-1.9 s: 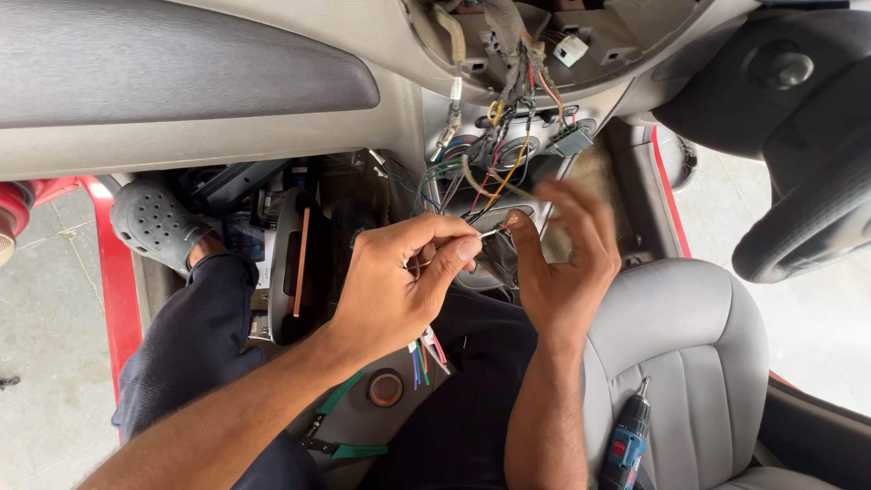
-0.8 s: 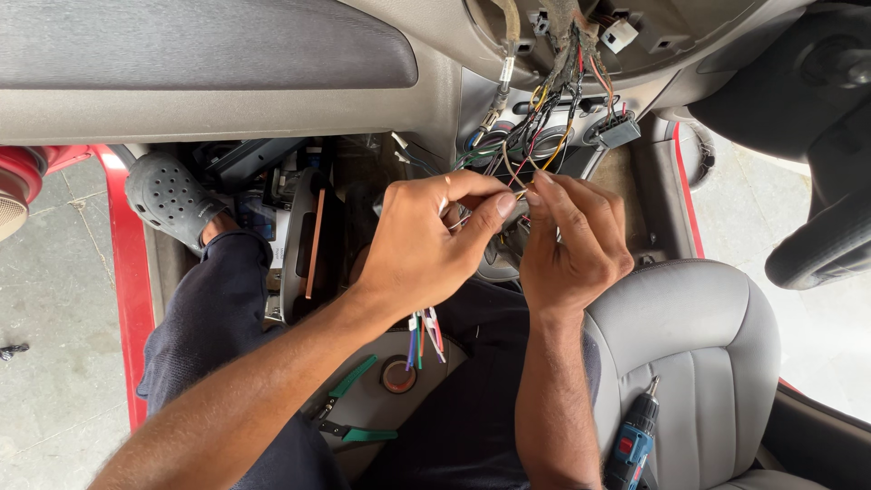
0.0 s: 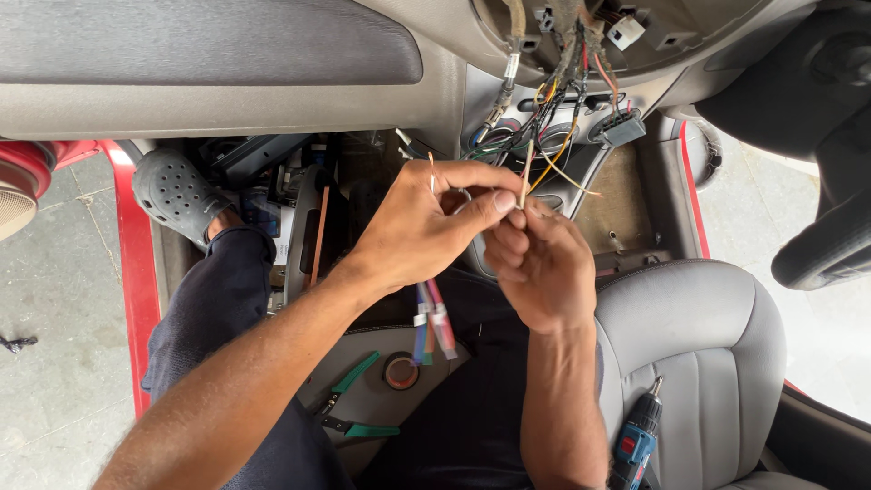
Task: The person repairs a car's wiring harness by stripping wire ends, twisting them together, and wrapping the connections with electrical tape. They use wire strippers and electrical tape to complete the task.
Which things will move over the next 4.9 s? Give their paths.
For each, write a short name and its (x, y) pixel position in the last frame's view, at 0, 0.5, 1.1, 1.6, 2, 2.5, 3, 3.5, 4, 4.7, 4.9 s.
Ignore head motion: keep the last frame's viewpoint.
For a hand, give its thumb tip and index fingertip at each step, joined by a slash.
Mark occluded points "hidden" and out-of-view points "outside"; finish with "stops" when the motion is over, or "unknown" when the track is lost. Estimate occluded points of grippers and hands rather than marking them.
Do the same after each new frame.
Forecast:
left hand: (504, 204)/(515, 191) (497, 191)/(508, 178) (500, 188)/(512, 175) (492, 193)/(506, 180) (503, 198)/(517, 180) (494, 193)/(509, 179) (502, 200)/(521, 185) (498, 198)/(513, 184) (503, 196)/(520, 174) (509, 198)/(528, 174) (507, 200)/(525, 181)
right hand: (527, 202)/(517, 199) (513, 201)/(526, 193) (504, 209)/(528, 199) (535, 193)/(532, 171) (506, 207)/(507, 201) (554, 208)/(538, 195) (522, 209)/(511, 198) (509, 207)/(525, 200) (511, 218)/(537, 209) (502, 207)/(526, 200) (510, 202)/(527, 198)

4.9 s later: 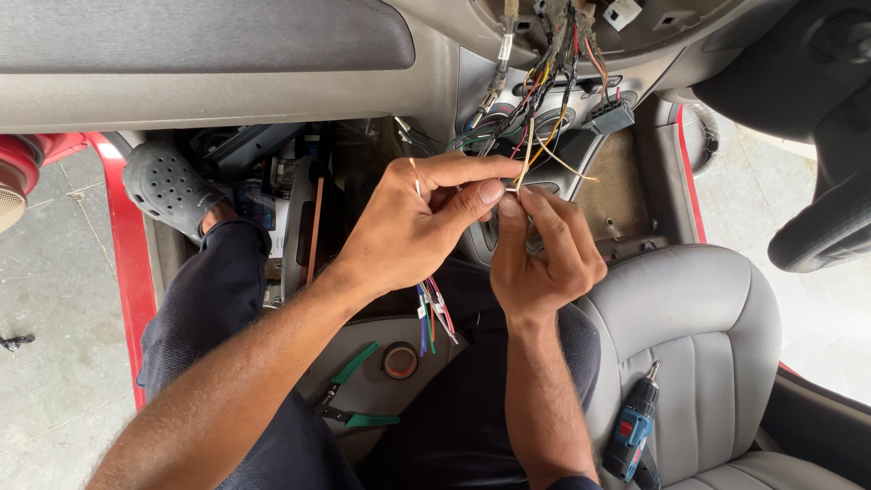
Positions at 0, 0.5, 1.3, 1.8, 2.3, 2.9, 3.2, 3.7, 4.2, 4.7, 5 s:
multicolored adapter wire bundle with white labels: (429, 267) (425, 266) (437, 263) (444, 258) (432, 257) (426, 255) (426, 255) (427, 256) (420, 250) (430, 250) (429, 253)
car wiring harness with loose wires: (547, 108) (542, 107) (540, 104) (532, 99) (528, 99) (528, 100) (531, 99) (533, 98) (527, 96) (530, 95) (535, 97)
left hand: (504, 189)/(522, 169) (498, 191)/(511, 169) (494, 218)/(515, 214) (507, 188)/(499, 163) (490, 181)/(479, 158) (483, 169)/(489, 166) (483, 172)/(490, 168) (490, 177)/(498, 169) (483, 166)/(493, 157) (486, 168)/(496, 159) (491, 171)/(498, 163)
right hand: (507, 192)/(524, 187) (550, 202)/(520, 199) (540, 179)/(553, 169) (515, 187)/(534, 163) (490, 191)/(510, 160) (488, 186)/(503, 167) (481, 190)/(499, 168) (499, 189)/(500, 179) (488, 191)/(513, 174) (506, 184)/(512, 168) (491, 191)/(505, 179)

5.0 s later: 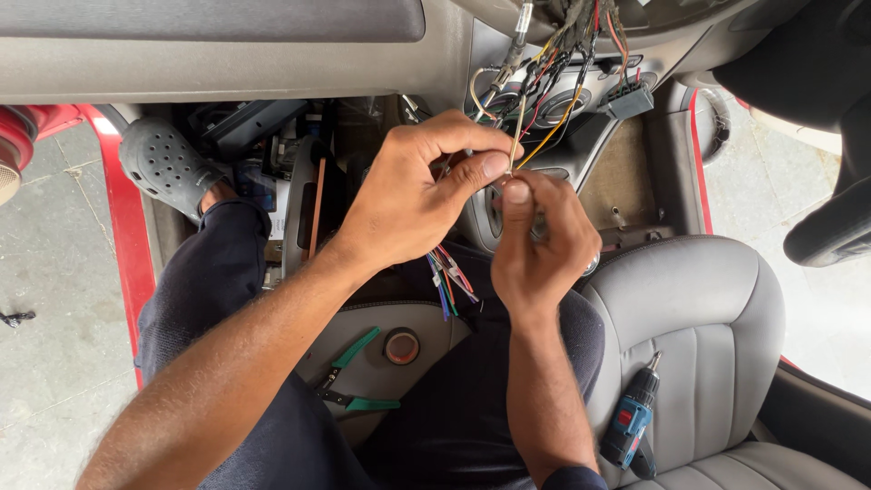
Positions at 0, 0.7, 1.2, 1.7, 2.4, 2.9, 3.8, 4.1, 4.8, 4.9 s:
left hand: (504, 162)/(512, 153) (506, 172)/(517, 158) (492, 159)/(504, 146) (501, 166)/(513, 155) (486, 159)/(500, 144) (496, 170)/(506, 157) (502, 174)/(514, 160) (497, 169)/(508, 155) stops
right hand: (503, 182)/(518, 170) (513, 183)/(523, 171) (499, 188)/(527, 167) (561, 179)/(501, 163) (503, 204)/(534, 200) (504, 190)/(519, 189) (513, 195)/(515, 191) (530, 190)/(536, 176) (519, 186)/(525, 175) (511, 188)/(531, 176)

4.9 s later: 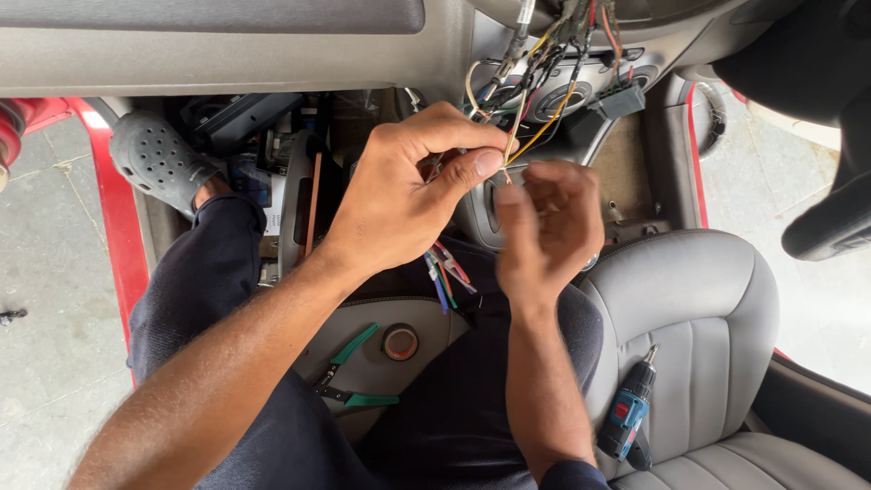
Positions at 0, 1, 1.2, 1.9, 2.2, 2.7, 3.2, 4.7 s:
roll of black electrical tape: (399, 342) (399, 342) (399, 342) (399, 342) (399, 342) (399, 342) (399, 342) (393, 306)
multicolored adapter wire bundle with white labels: (437, 240) (434, 239) (432, 242) (426, 238) (426, 236) (418, 232) (414, 226) (380, 223)
car wiring harness with loose wires: (547, 76) (541, 76) (542, 77) (540, 75) (539, 72) (523, 87) (512, 91) (514, 82)
left hand: (495, 161)/(507, 147) (491, 160)/(504, 145) (495, 161)/(507, 147) (492, 163)/(500, 146) (482, 176)/(491, 150) (460, 154)/(435, 146) (430, 150)/(435, 151) (418, 136)/(421, 118)
right hand: (510, 181)/(530, 169) (490, 179)/(524, 178) (498, 179)/(520, 182) (526, 184)/(502, 186) (515, 183)/(541, 155) (490, 173)/(511, 159) (488, 164)/(514, 149) (414, 326)/(428, 308)

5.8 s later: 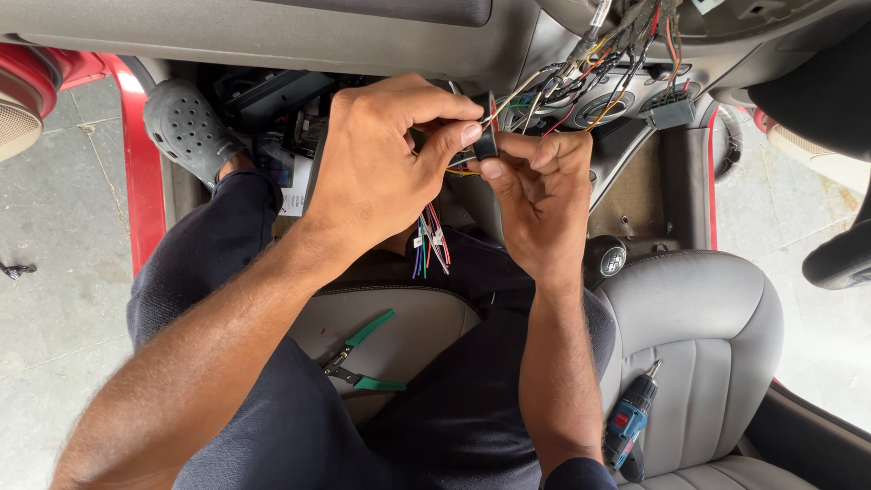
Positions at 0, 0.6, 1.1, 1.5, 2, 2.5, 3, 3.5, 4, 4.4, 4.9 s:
roll of black electrical tape: (483, 146) (487, 160) (480, 168) (510, 115) (480, 118) (473, 157) (510, 128) (491, 103) (487, 140) (528, 138) (498, 138)
multicolored adapter wire bundle with white labels: (429, 214) (431, 212) (422, 214) (432, 231) (427, 229) (423, 221) (415, 231) (424, 227) (416, 230) (416, 222) (415, 230)
left hand: (476, 125)/(476, 107) (474, 135)/(477, 118) (461, 125)/(460, 119) (474, 168)/(478, 152) (478, 159)/(465, 154) (465, 135)/(463, 126) (475, 162)/(470, 148) (469, 150)/(456, 144) (474, 135)/(468, 129) (468, 137)/(467, 133) (480, 156)/(472, 147)
right hand: (489, 164)/(534, 157) (498, 178)/(539, 175) (497, 195)/(543, 183) (533, 137)/(565, 123) (481, 177)/(507, 147) (481, 183)/(486, 169) (520, 177)/(535, 118) (458, 177)/(480, 120) (493, 162)/(487, 145) (583, 175)/(541, 118) (511, 159)/(516, 138)

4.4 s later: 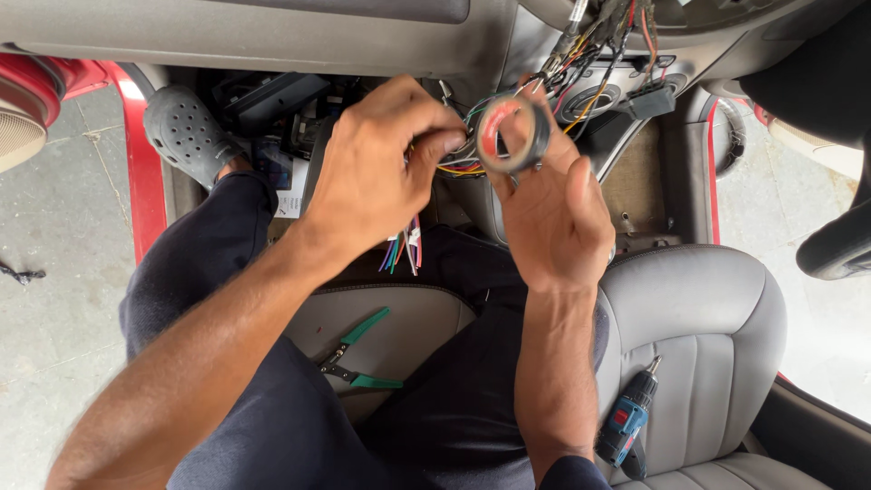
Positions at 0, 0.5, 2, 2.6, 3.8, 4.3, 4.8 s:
roll of black electrical tape: (512, 133) (483, 135) (459, 122) (463, 174) hidden hidden (453, 173)
multicolored adapter wire bundle with white labels: (407, 220) (406, 229) (397, 221) (385, 227) (424, 241) (414, 235) (414, 218)
car wiring harness with loose wires: (577, 68) (573, 68) (557, 75) (559, 76) (563, 70) (558, 71) (553, 74)
left hand: (455, 135)/(454, 130) (467, 153)/(459, 144) (443, 130)/(424, 122) (464, 173)/(483, 130) (472, 150)/(478, 132) (465, 142)/(460, 137) (470, 149)/(469, 127)
right hand: (569, 169)/(526, 113) (498, 155)/(502, 134) (474, 156)/(489, 132) (487, 150)/(498, 137) (482, 142)/(493, 133) (518, 152)/(541, 138) (445, 195)/(463, 187)

